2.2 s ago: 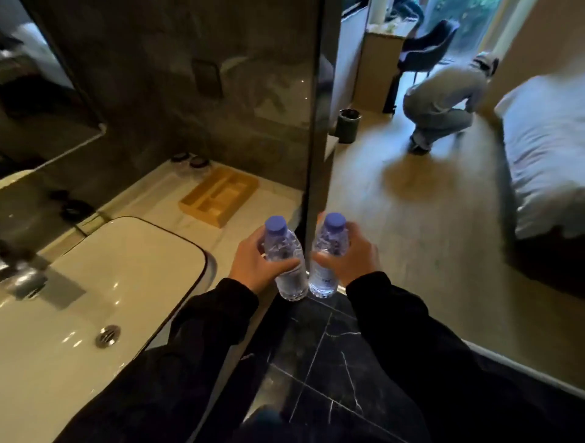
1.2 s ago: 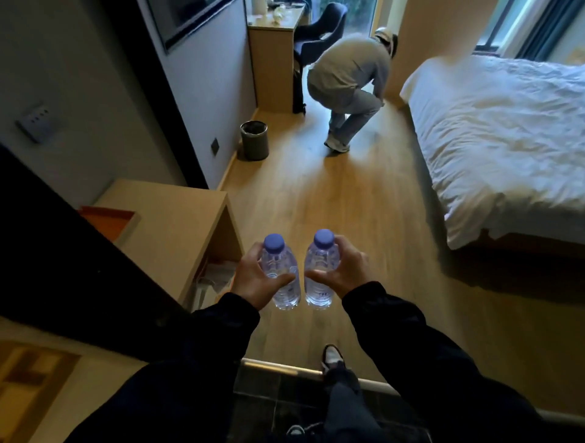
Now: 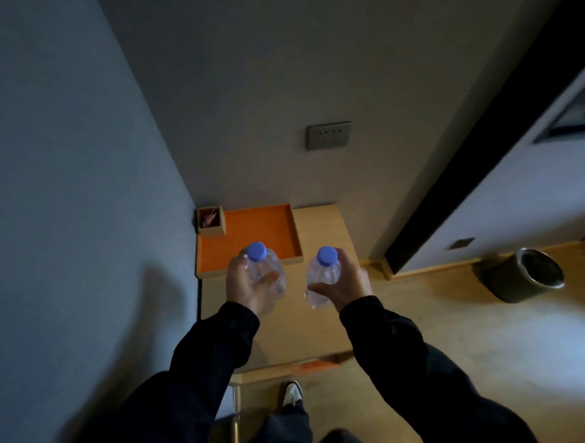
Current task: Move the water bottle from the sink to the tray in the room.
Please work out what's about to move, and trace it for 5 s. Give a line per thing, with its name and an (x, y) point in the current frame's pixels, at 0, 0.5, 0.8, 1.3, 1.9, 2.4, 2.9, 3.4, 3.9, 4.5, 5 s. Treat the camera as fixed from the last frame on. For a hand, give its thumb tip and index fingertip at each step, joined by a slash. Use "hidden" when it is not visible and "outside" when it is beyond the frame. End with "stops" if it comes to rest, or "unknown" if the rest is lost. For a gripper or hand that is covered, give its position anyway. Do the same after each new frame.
clear water bottle with blue cap: (265, 270) (247, 232) (242, 215) (241, 210) (233, 206) (232, 202) (230, 201) stops
clear water bottle with blue cap: (323, 277) (288, 227) (270, 210) (262, 206) (255, 205) (255, 202) (254, 200) (250, 200) (246, 202) stops
left hand: (275, 273)/(256, 255) (253, 224)/(238, 210) (245, 205)/(247, 197) (252, 193)/(244, 196) (241, 196)/(237, 190) (239, 195)/(230, 186) (234, 197)/(226, 188) (231, 197)/(222, 186) (224, 190)/(219, 188) (231, 224)/(227, 217) outside
right hand: (307, 287)/(323, 252) (275, 220)/(286, 201) (259, 204)/(265, 186) (252, 201)/(253, 185) (245, 198)/(255, 184) (245, 200)/(253, 185) (240, 194)/(246, 178) (239, 195)/(243, 180) (243, 192)/(252, 181) (283, 226)/(281, 218) (353, 398)/(328, 369)

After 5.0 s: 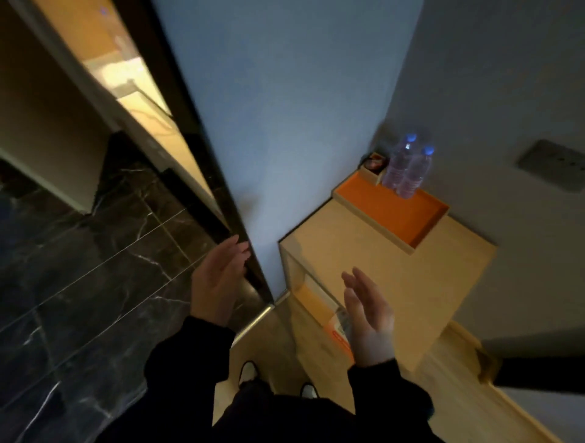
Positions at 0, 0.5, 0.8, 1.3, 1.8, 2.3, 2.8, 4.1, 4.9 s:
clear water bottle with blue cap: hidden (117, 35) (117, 35) (117, 35) (117, 35) (117, 35) (117, 35) (112, 34) (112, 24)
left hand: (247, 257)/(247, 241) (13, 373)/(8, 354) outside outside outside outside (43, 42)/(43, 35) (108, 22)/(106, 21) (103, 15)/(107, 5)
right hand: (343, 287)/(347, 267) (180, 322)/(180, 304) (80, 322)/(92, 298) (53, 213)/(65, 200) (39, 138)/(48, 129) (48, 83)/(55, 75) (85, 42)/(92, 36) (110, 20)/(117, 15) outside

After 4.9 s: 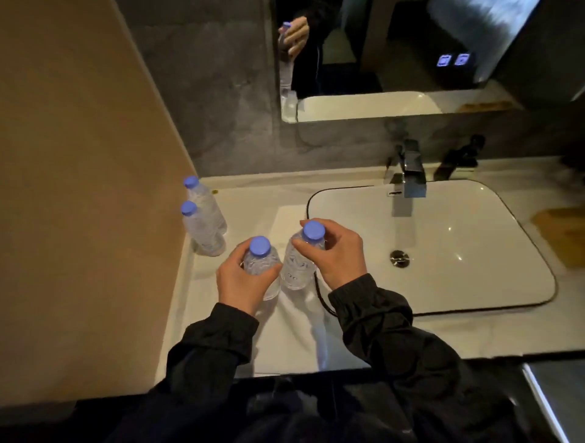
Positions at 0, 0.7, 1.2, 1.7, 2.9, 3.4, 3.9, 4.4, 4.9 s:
clear water bottle with blue cap: (262, 269) outside outside outside outside outside outside outside outside
clear water bottle with blue cap: (303, 256) outside outside outside outside outside outside outside outside
left hand: (280, 268)/(263, 242) outside outside outside outside outside outside outside outside
right hand: (293, 243)/(301, 225) outside outside outside outside outside outside outside outside

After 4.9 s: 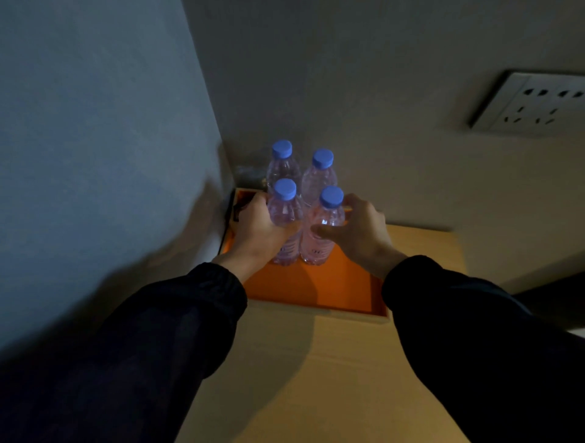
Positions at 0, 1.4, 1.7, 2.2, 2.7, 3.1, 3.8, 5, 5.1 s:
left hand: (311, 215)/(291, 203) (297, 216)/(277, 193) (299, 216)/(280, 193) (302, 213)/(281, 192) (256, 197)/(240, 181) outside/(218, 420) unknown
right hand: (312, 224)/(335, 194) (307, 228)/(330, 198) (307, 230)/(332, 197) (305, 227)/(330, 199) (356, 216)/(365, 212) outside/(445, 372) unknown

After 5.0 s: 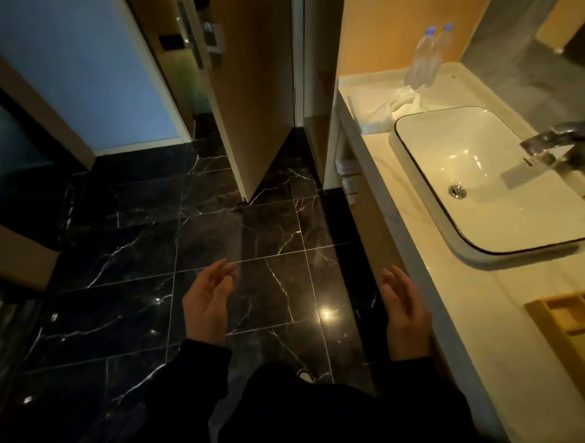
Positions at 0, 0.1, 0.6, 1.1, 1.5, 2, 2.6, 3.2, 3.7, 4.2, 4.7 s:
clear water bottle with blue cap: (421, 59) (421, 59) (421, 59) (421, 59) (421, 59) (419, 63) (418, 68) (428, 56) (459, 93) (429, 214) (418, 396)
clear water bottle with blue cap: (438, 55) (438, 55) (438, 55) (438, 55) (438, 55) (438, 55) (435, 56) (455, 51) (468, 92) (403, 221) (358, 403)
left hand: (229, 275)/(229, 261) (232, 246)/(232, 230) (262, 118)/(265, 112) (328, 64)/(332, 58) (376, 29)/(382, 20) (425, 45)/(421, 40) (430, 50)/(426, 44) (434, 33)/(437, 23) (456, 66)/(475, 57) (415, 183)/(453, 187) (401, 370)/(449, 408)
right hand: (383, 286)/(390, 266) (378, 255)/(385, 238) (362, 140)/(371, 129) (388, 96)/(400, 87) (417, 52)/(428, 46) (444, 35)/(458, 35) (434, 37)/(444, 39) (457, 26)/(466, 31) (472, 61)/(484, 69) (419, 186)/(425, 208) (385, 389)/(379, 430)

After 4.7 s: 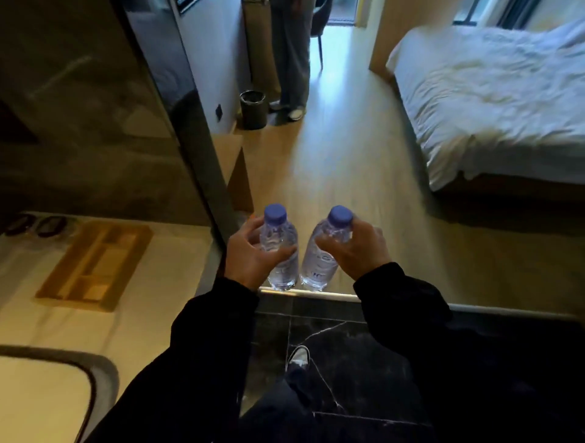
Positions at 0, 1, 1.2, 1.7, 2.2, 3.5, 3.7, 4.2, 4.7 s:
clear water bottle with blue cap: (279, 248) (287, 108) (266, 104) (205, 109) (166, 110) (121, 158) (119, 161) stops
clear water bottle with blue cap: (326, 249) (310, 90) (285, 84) (218, 83) (175, 91) (128, 144) (128, 142) (128, 143) (127, 147)
left hand: (292, 253)/(276, 223) (299, 101)/(285, 90) (275, 93)/(263, 87) (211, 94)/(192, 95) (171, 91)/(159, 96) (116, 138)/(111, 148) (119, 149)/(104, 147) (117, 144)/(102, 153) (119, 149)/(103, 158)
right hand: (316, 237)/(326, 224) (306, 80)/(307, 73) (279, 74)/(281, 69) (212, 74)/(206, 70) (168, 84)/(161, 83) (124, 143)/(118, 136) (125, 142)/(120, 135) (126, 144)/(117, 137) (131, 149)/(113, 139)

